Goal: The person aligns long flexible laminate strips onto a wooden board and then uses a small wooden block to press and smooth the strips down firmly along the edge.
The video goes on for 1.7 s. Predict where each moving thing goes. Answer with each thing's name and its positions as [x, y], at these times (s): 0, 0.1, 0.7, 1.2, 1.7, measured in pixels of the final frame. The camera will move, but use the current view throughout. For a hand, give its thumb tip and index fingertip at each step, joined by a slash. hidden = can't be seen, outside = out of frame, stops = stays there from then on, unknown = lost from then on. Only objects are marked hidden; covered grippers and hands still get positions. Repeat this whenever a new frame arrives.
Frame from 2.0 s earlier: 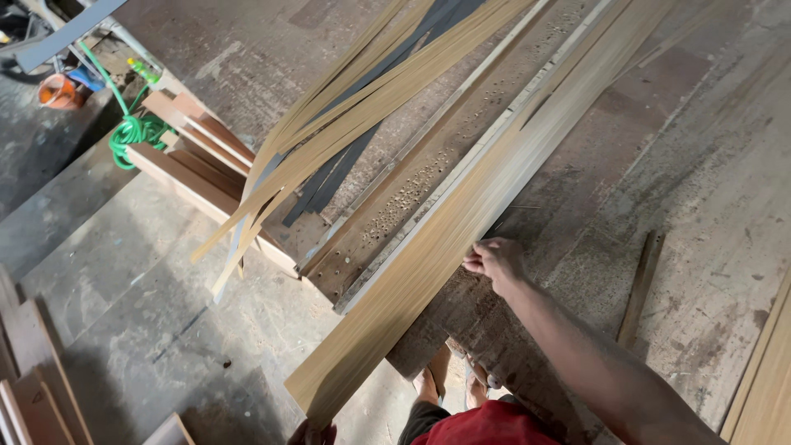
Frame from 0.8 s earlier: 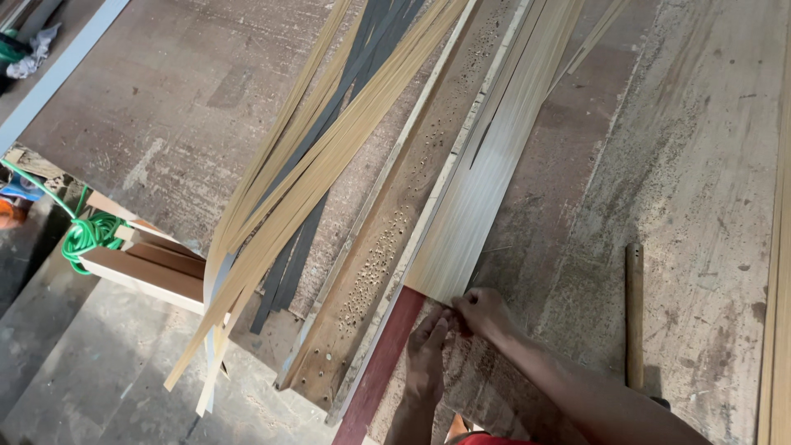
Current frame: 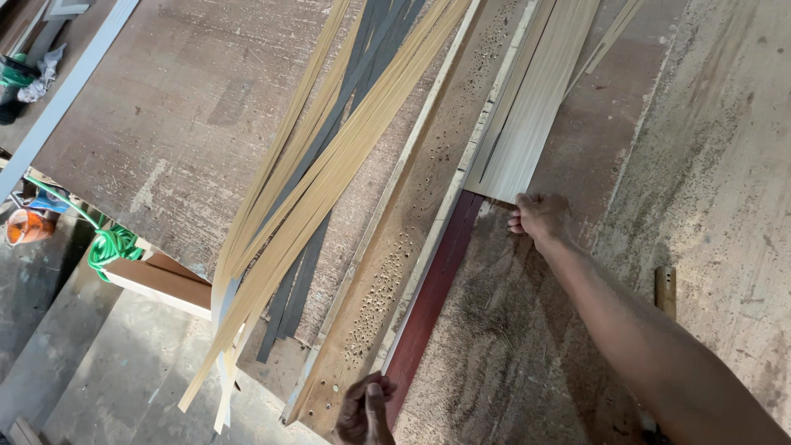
wide light wood-grain laminate strip: [541, 93] [542, 92] [551, 87] [597, 106] [603, 94]
narrow wood-grain laminate strip: hidden hidden [553, 65] [553, 65] [499, 111]
small thin push stick: [501, 203] [503, 199] [507, 195] [562, 205] [562, 200]
left hand: [374, 388]/[382, 379] [360, 377]/[370, 367] [452, 95]/[455, 79] outside [519, 85]/[512, 73]
right hand: [518, 196]/[515, 204] [519, 191]/[518, 197] [524, 188]/[520, 199] [596, 198]/[599, 208] [587, 201]/[599, 194]

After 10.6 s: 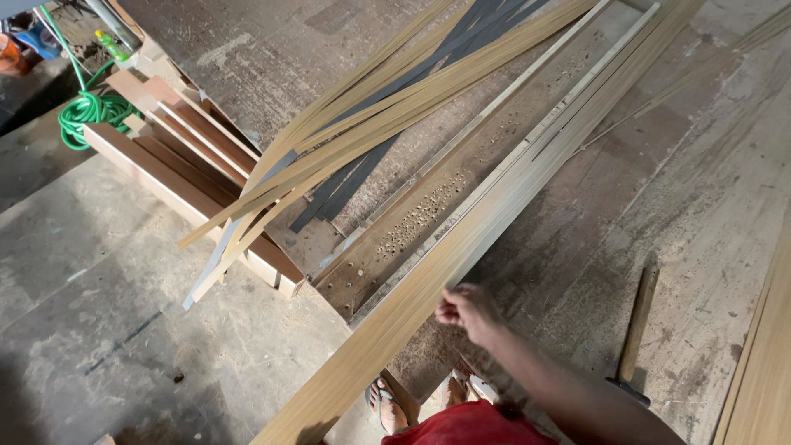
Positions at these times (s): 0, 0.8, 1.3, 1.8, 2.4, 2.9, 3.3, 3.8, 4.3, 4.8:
wide light wood-grain laminate strip: [463, 241] [490, 213] [518, 189] [546, 167] [587, 119] [606, 101] [639, 122] [638, 133] [625, 142] [626, 141]
narrow wood-grain laminate strip: hidden hidden hidden hidden hidden [589, 94] [589, 94] [566, 113] [595, 82] [541, 48]
small thin push stick: hidden hidden hidden hidden [518, 201] [540, 173] [573, 208] [577, 210] [570, 213] [570, 212]
right hand: [445, 293]/[446, 298] [451, 290]/[451, 295] [434, 317]/[435, 324] [466, 269]/[464, 284] [528, 202]/[524, 210] [549, 174]/[543, 182] [588, 217]/[583, 222] [589, 215]/[584, 220] [580, 220]/[579, 220] [580, 220]/[579, 221]

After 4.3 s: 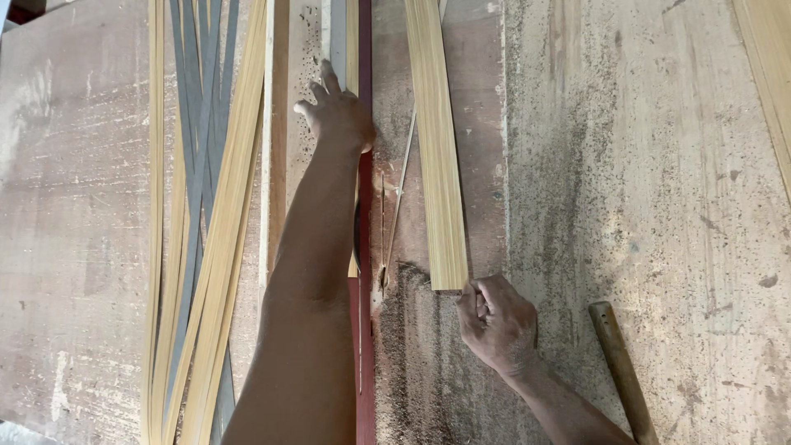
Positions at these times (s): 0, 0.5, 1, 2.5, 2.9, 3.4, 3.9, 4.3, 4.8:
wide light wood-grain laminate strip: [436, 142] [436, 143] [432, 139] outside outside outside outside outside outside
narrow wood-grain laminate strip: [353, 80] [257, 128] [142, 184] outside stops
wooden-handled hammer: [622, 373] [622, 373] [622, 373] [622, 373] [622, 373] [622, 373] [643, 376] [490, 443] [435, 391]
left hand: [366, 143]/[343, 104] [337, 99]/[325, 80] [126, 256]/[120, 220] outside outside outside outside outside outside
right hand: [470, 289]/[468, 292] [468, 293]/[467, 295] [468, 287]/[471, 295] outside outside outside outside outside outside/[447, 435]

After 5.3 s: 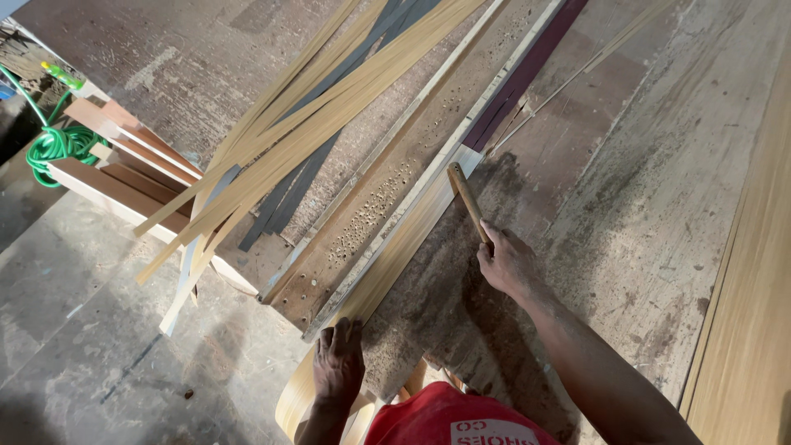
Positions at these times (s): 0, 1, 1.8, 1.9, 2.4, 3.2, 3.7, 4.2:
wide light wood-grain laminate strip: [402, 245] [414, 227] [426, 210] [423, 218] [422, 217] [424, 214] [434, 206] [430, 210]
wooden-handled hammer: [473, 213] [473, 209] [474, 208] [474, 209] [469, 208] [466, 211] [462, 226] [463, 219]
left hand: [351, 338]/[358, 320] [340, 357]/[348, 337] [404, 280]/[411, 258] [380, 312]/[387, 289] [366, 330]/[376, 308] [345, 362]/[353, 341] [410, 275]/[415, 254] [351, 349]/[356, 332]
right hand: [483, 246]/[484, 222] [480, 240]/[483, 217] [481, 241]/[485, 219] [481, 241]/[485, 218] [477, 243]/[481, 218] [475, 248]/[478, 224] [473, 261]/[476, 236] [473, 257]/[475, 233]

